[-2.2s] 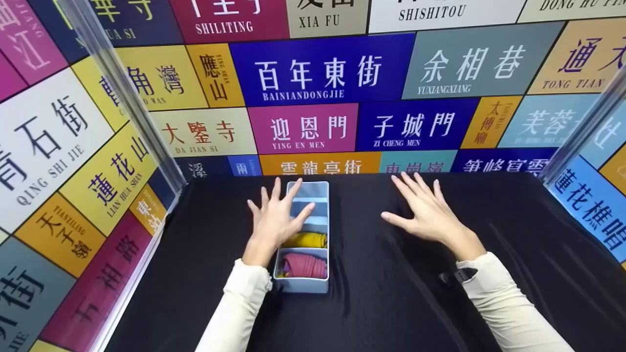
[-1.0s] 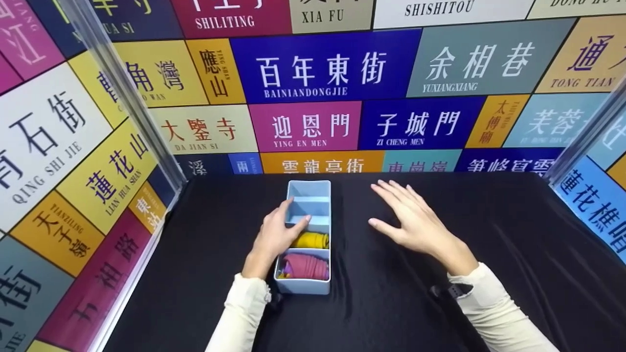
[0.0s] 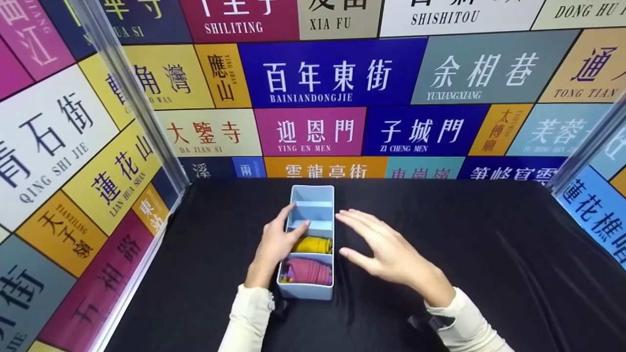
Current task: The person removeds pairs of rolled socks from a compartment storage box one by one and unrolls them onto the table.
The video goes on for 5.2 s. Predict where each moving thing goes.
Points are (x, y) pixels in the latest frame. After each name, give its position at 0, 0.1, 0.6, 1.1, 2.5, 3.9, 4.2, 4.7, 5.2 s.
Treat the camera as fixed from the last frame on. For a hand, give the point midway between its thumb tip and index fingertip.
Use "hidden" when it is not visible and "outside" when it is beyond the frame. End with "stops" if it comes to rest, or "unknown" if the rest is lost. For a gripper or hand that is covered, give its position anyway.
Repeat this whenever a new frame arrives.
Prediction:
pink and purple socks with yellow toes: (308, 271) (308, 271) (308, 271) (308, 271) (303, 271) (307, 268) (308, 264) (323, 251) (344, 250)
right hand: (346, 230) (342, 234) (325, 249) (322, 269) (319, 273) (320, 263) (323, 259) (338, 247) (358, 247)

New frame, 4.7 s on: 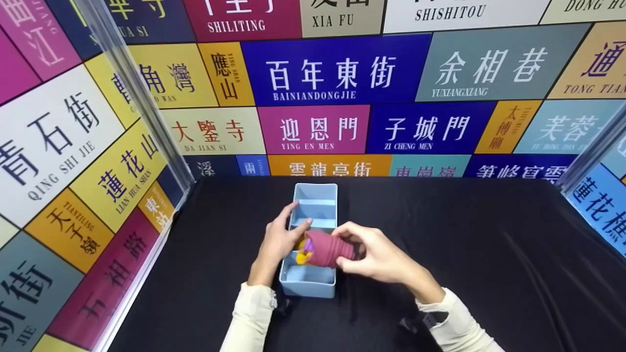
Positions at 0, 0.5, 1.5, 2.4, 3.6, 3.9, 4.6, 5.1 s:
pink and purple socks with yellow toes: (325, 249) (346, 249) (372, 267) (376, 254) (377, 248) stops
left hand: (311, 206) (311, 206) (310, 205) (360, 245) (383, 271) (387, 273) (381, 271) (381, 272)
right hand: (340, 245) (361, 245) (387, 256) (384, 250) (389, 242) (387, 239) stops

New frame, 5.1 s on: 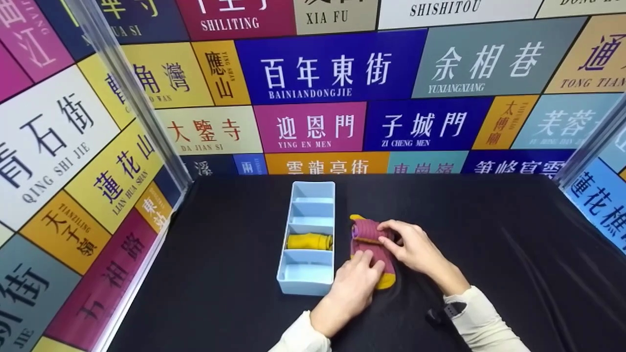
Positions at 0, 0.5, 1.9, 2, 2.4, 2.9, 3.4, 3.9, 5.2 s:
pink and purple socks with yellow toes: (372, 244) (371, 244) (372, 239) (371, 239) (372, 238) (372, 237) (372, 236) (371, 234) (371, 231)
right hand: (385, 232) (382, 225) (382, 212) (382, 212) (386, 205) (384, 206) (387, 197) (388, 199) (397, 183)

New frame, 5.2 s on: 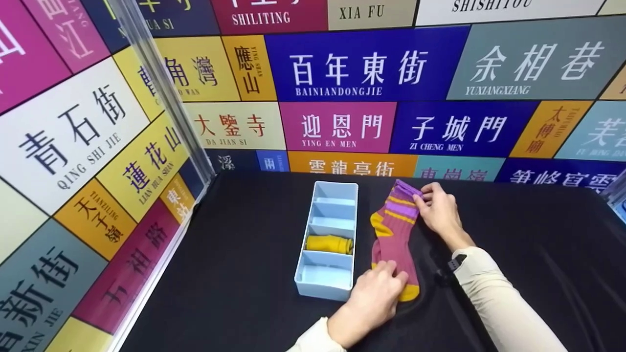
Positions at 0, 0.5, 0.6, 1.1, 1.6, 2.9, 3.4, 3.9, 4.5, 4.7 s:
pink and purple socks with yellow toes: (394, 238) (393, 235) (393, 235) (392, 239) (397, 241) (406, 241) stops
left hand: (403, 280) (401, 281) (400, 282) (396, 275) (395, 275) (406, 284) (408, 288) (413, 281) (389, 243) (370, 228)
right hand: (424, 189) (423, 191) (422, 192) (418, 208) (435, 208) (435, 236) (434, 231) (434, 239) (429, 214) (418, 214)

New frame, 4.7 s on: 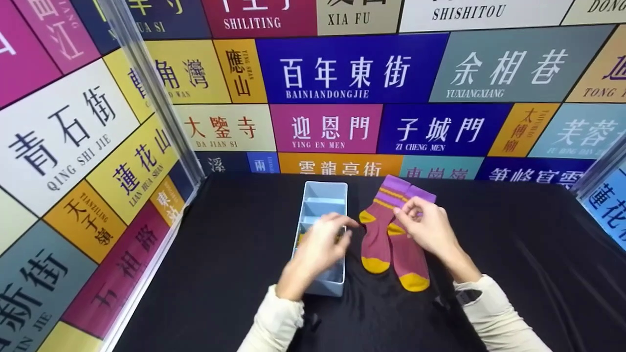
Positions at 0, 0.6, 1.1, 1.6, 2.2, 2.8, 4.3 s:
mustard yellow socks: (301, 240) (301, 240) (301, 240) (301, 240) (315, 239) (315, 240) (374, 225)
left hand: (360, 224) (321, 212) (315, 211) stops
right hand: (405, 210) (369, 216) (341, 227) (327, 234) (329, 239) (335, 239) (377, 223)

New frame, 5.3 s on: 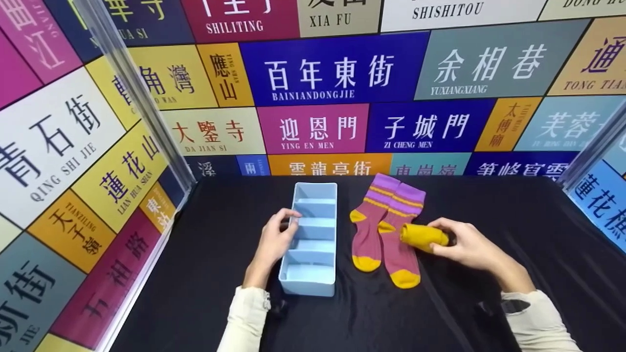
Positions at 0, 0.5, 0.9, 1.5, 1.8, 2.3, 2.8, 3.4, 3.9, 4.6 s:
mustard yellow socks: (424, 237) (437, 247) (438, 241) (438, 245) (439, 250) (441, 252) (440, 250) (440, 248) (440, 246) (438, 242)
left hand: (305, 214) (305, 214) (306, 214) (374, 225) (433, 262) (438, 266) (438, 278) stops
right hand: (433, 235) (446, 242) (449, 231) (445, 242) (446, 246) (449, 241) (447, 234) (449, 227) (449, 224) (446, 213)

